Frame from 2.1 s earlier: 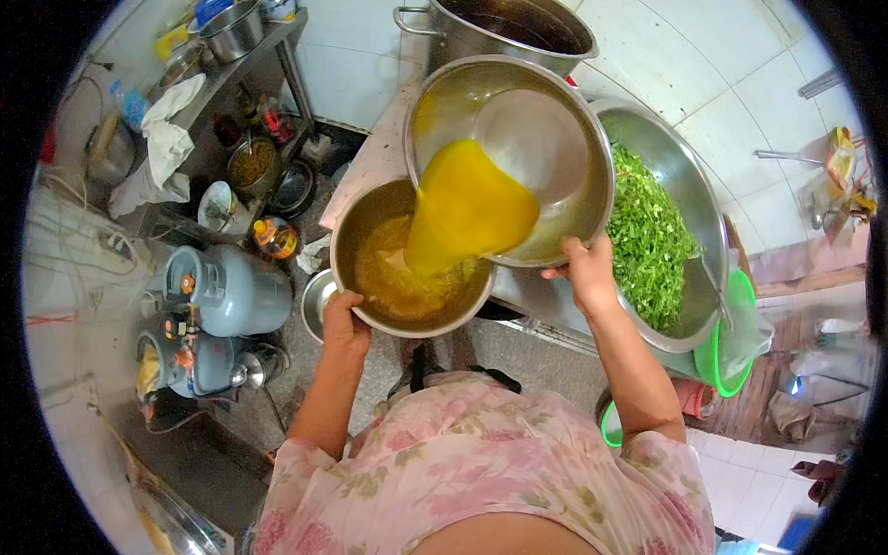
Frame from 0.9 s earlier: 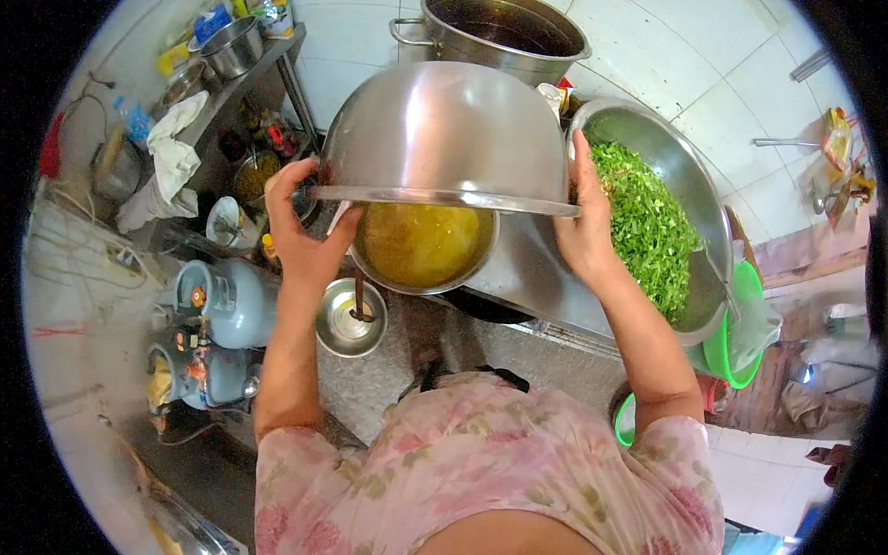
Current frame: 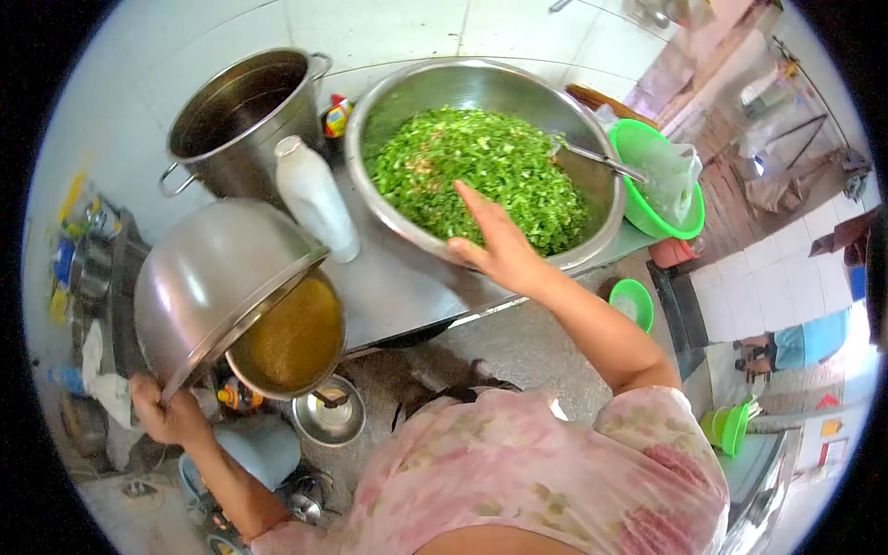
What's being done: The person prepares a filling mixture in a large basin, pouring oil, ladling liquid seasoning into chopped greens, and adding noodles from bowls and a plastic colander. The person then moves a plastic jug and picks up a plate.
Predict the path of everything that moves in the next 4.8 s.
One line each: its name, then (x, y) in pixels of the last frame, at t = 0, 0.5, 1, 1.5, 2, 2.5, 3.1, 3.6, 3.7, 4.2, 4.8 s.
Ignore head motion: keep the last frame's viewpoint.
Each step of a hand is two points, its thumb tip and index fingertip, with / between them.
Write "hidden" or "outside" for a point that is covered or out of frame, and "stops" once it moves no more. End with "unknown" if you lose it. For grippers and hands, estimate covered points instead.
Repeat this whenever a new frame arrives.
wide steel mixing bowl: (222, 289) (228, 289) (225, 287) (214, 269) (195, 277) (422, 112) (502, 138) (475, 149) (478, 150) (513, 144) (508, 125)
perforated steel skimmer ladle: (590, 154) (590, 154) (579, 132) (515, 137) (533, 187) (613, 161) (582, 220) (563, 165) (569, 184) (572, 161) (539, 135)
left hand: (155, 372)/(156, 383) (180, 392)/(183, 397) (185, 385)/(185, 398) (175, 375)/(181, 392) (159, 383)/(166, 403) (350, 167)/(345, 159) (496, 194)/(499, 186) (424, 176)/(417, 175) (426, 175)/(419, 173) (476, 177)/(468, 174) (455, 139)/(452, 138)
right hand: (455, 244)/(464, 183) (602, 175)/(603, 146) (618, 155)/(596, 135) (552, 168)/(531, 146) (585, 202)/(552, 186) (640, 191)/(622, 166) (575, 225)/(574, 222) (607, 205)/(581, 168) (619, 212)/(588, 181) (582, 190)/(573, 162) (612, 159)/(579, 132)

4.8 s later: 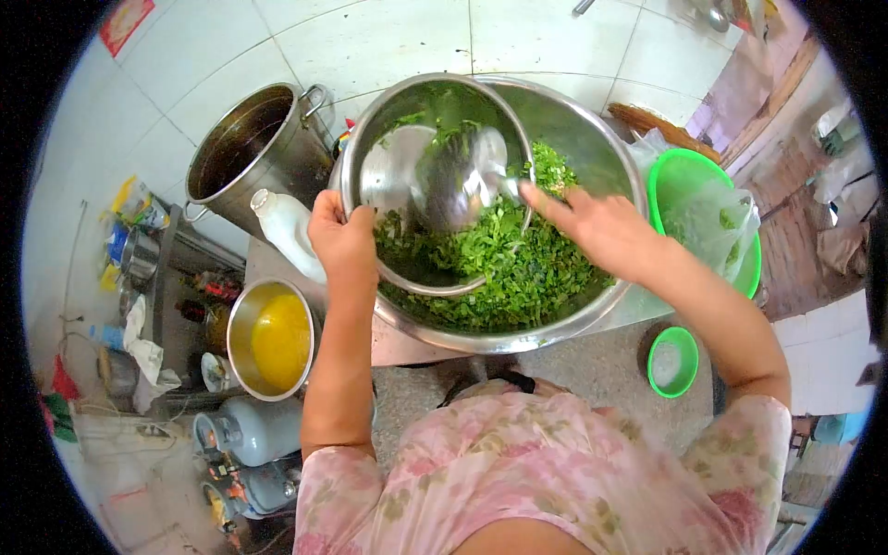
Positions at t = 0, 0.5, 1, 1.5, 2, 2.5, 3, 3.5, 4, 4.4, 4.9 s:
wide steel mixing bowl: (436, 183) (489, 96) (444, 48) (506, 38) (437, 110) (443, 120) (591, 71) (497, 113) (453, 206) (462, 182) (575, 104)
perforated steel skimmer ladle: (502, 185) (488, 204) (558, 242) (552, 255) stops
brown bamboo pot brush: (663, 132) (663, 132) (663, 132) (663, 132) (662, 131) (636, 127) (585, 90) (499, 128) (471, 85) (511, 118) (471, 219)
left hand: (364, 209)/(354, 211) (385, 151)/(377, 155) (329, 117)/(322, 125) (308, 136)/(301, 136) (287, 193)/(277, 176) (363, 173)/(356, 155) (386, 132)/(386, 128) (317, 181)/(313, 187) (313, 195)/(305, 203) (323, 182)/(314, 192) (370, 166)/(367, 177)
right hand: (590, 224)/(537, 187) (542, 272)/(513, 220) (600, 279)/(580, 240) (515, 229)/(511, 190) (708, 138)/(709, 125) (682, 140)/(679, 129) (676, 105)/(655, 78) (572, 124)/(518, 99) (545, 92)/(480, 81) (567, 124)/(504, 108) (531, 250)/(486, 198)

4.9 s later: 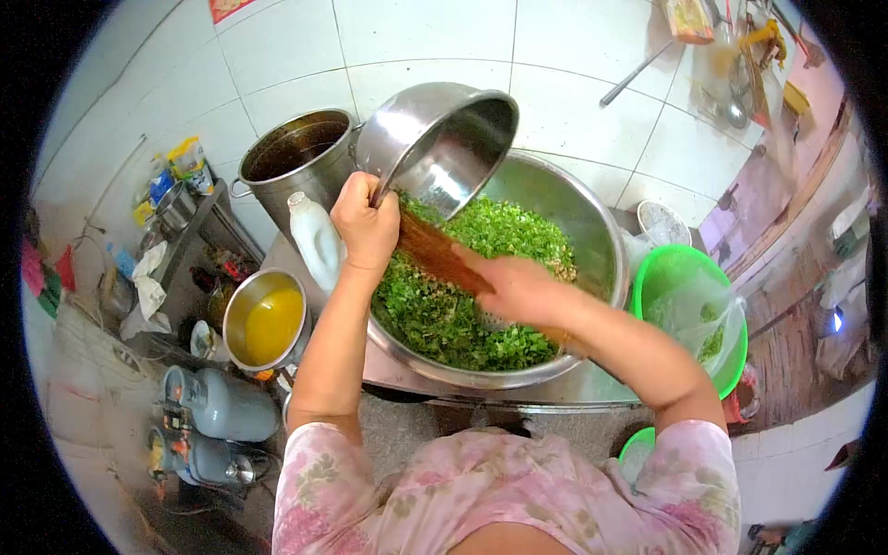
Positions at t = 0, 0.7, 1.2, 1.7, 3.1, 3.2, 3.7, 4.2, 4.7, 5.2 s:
wide steel mixing bowl: (437, 147) (477, 132) (505, 110) (606, 114) (639, 198) (642, 197) (631, 199) stops
brown bamboo pot brush: (465, 271) (580, 249) (615, 245) (663, 180) (732, 386) (733, 372) (664, 277) (525, 244) (479, 221) (547, 224)
left hand: (380, 192)/(375, 198) (371, 155)/(365, 165) (407, 137)/(401, 129) (478, 123)/(476, 131) (597, 185)/(584, 178) (602, 186)/(584, 166) (411, 162)/(401, 150) (316, 369)/(314, 363) (361, 442)/(360, 436) (545, 363)/(567, 337)
right hand: (491, 292)/(463, 241) (619, 267)/(581, 238) (654, 286)/(644, 242) (690, 213)/(678, 170) (715, 434)/(735, 408) (717, 422)/(733, 398) (685, 336)/(693, 294) (554, 261)/(535, 233) (491, 233)/(476, 215) (595, 228)/(556, 205)

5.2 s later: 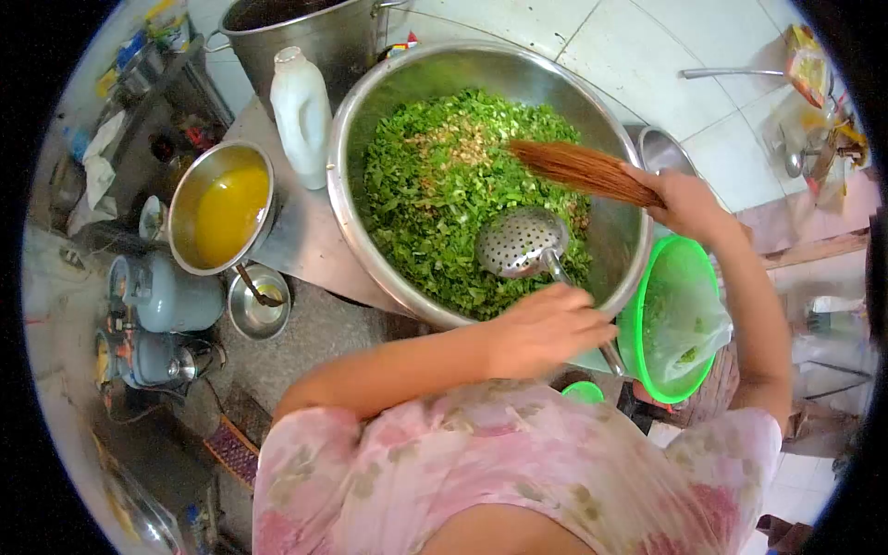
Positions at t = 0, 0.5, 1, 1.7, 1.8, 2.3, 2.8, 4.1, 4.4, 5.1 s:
perforated steel skimmer ladle: (552, 264) (435, 113) (334, 157) (360, 189) (359, 186) (358, 173) (408, 146) (457, 151) (492, 183) (485, 236)
brown bamboo pot brush: (604, 176) (579, 285) (556, 262) (569, 139) (501, 119) (633, 197) (642, 300) (639, 302) (632, 299) (636, 275)
left hand: (576, 350)/(611, 331) (454, 60)/(448, 50) (350, 126)/(329, 126) (386, 167)/(361, 165) (386, 164)/(359, 162) (386, 156)/(363, 156) (452, 126)/(432, 124) (519, 139)/(514, 138) (545, 206)/(549, 205) (522, 283)/(529, 278)
right hand: (659, 210)/(629, 165) (619, 283)/(577, 277) (617, 292)/(580, 259) (580, 162)/(575, 138) (522, 142)/(513, 120) (678, 275)/(668, 228) (683, 335)/(668, 300) (685, 383)/(710, 336) (684, 328)/(667, 294) (694, 315)/(678, 286)

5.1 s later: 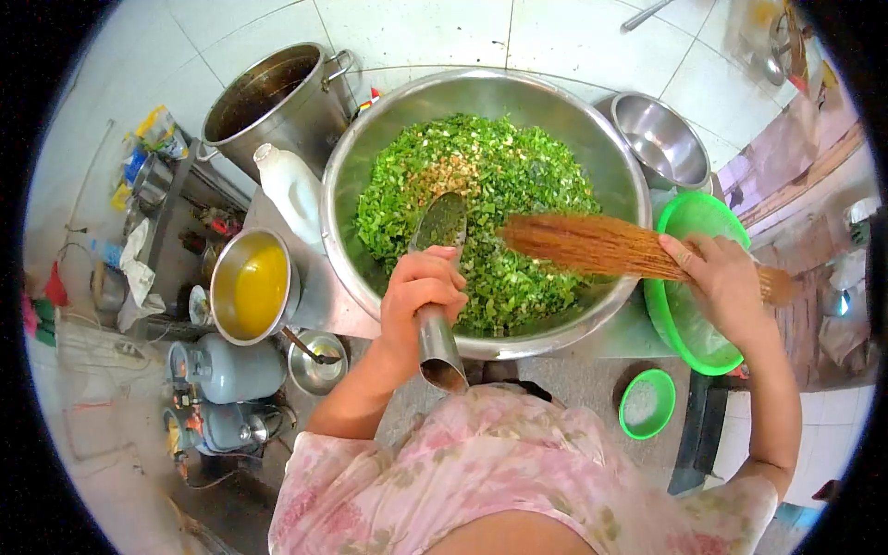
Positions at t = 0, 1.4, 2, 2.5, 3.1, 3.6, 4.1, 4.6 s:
perforated steel skimmer ladle: (438, 264) (482, 271) (665, 306) (660, 156) (658, 146) (666, 167) stops
brown bamboo pot brush: (631, 253) (633, 318) (623, 367) stops
left hand: (468, 298)/(454, 293) (535, 330)/(541, 326) (620, 346)/(645, 343) (395, 368)/(379, 343) (293, 361)/(276, 352) (280, 274)/(274, 257) (214, 322)/(203, 316) (232, 330)/(238, 327)
right hand: (694, 277)/(664, 251) (639, 344)/(650, 321) (680, 282)/(670, 279) (701, 175)/(700, 172) (691, 168)/(691, 158) (713, 289)/(717, 279) (632, 308)/(632, 299) (629, 314)/(645, 298)

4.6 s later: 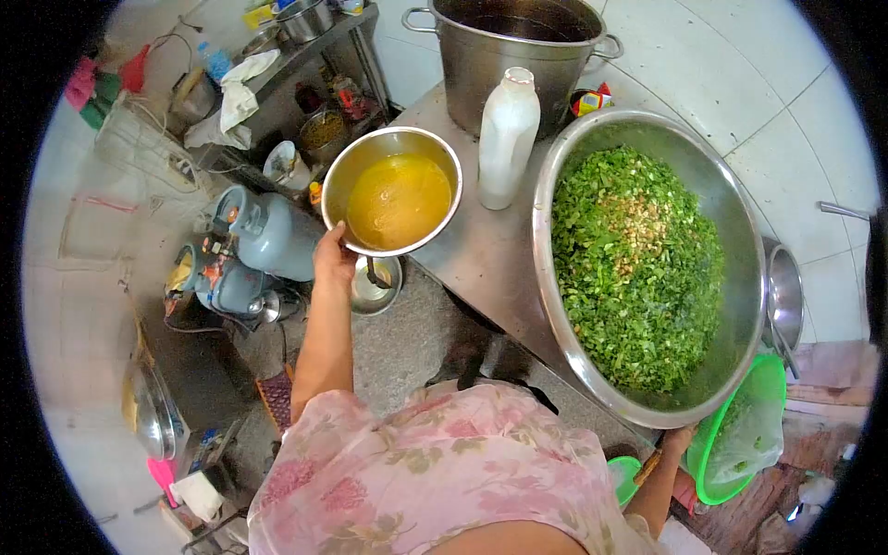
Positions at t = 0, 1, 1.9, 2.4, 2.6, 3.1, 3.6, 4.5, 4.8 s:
steel bowl of yellow oil: (391, 191) (346, 198) (627, 187) (652, 206) (656, 215) (666, 226) (670, 230) (664, 225) (663, 225)
perforated steel skimmer ladle: (780, 340) (775, 325) (822, 379) (774, 353) (759, 335) (726, 314) (693, 323) (687, 332) (721, 312)
left hand: (338, 222)/(344, 221) (308, 269)/(309, 250) (607, 209)/(604, 181) (619, 202)/(619, 180) (625, 207)/(624, 187) (634, 215)/(634, 199) (638, 214)/(637, 200) (633, 209)/(631, 196) (631, 209)/(630, 196)
right hand: (680, 416)/(697, 411) (788, 356)/(790, 353) (787, 422)/(792, 407) (741, 416)/(731, 403) (728, 402)/(719, 395) (711, 385)/(702, 383) (690, 398)/(686, 392) (687, 408)/(686, 401) (707, 385)/(704, 380)

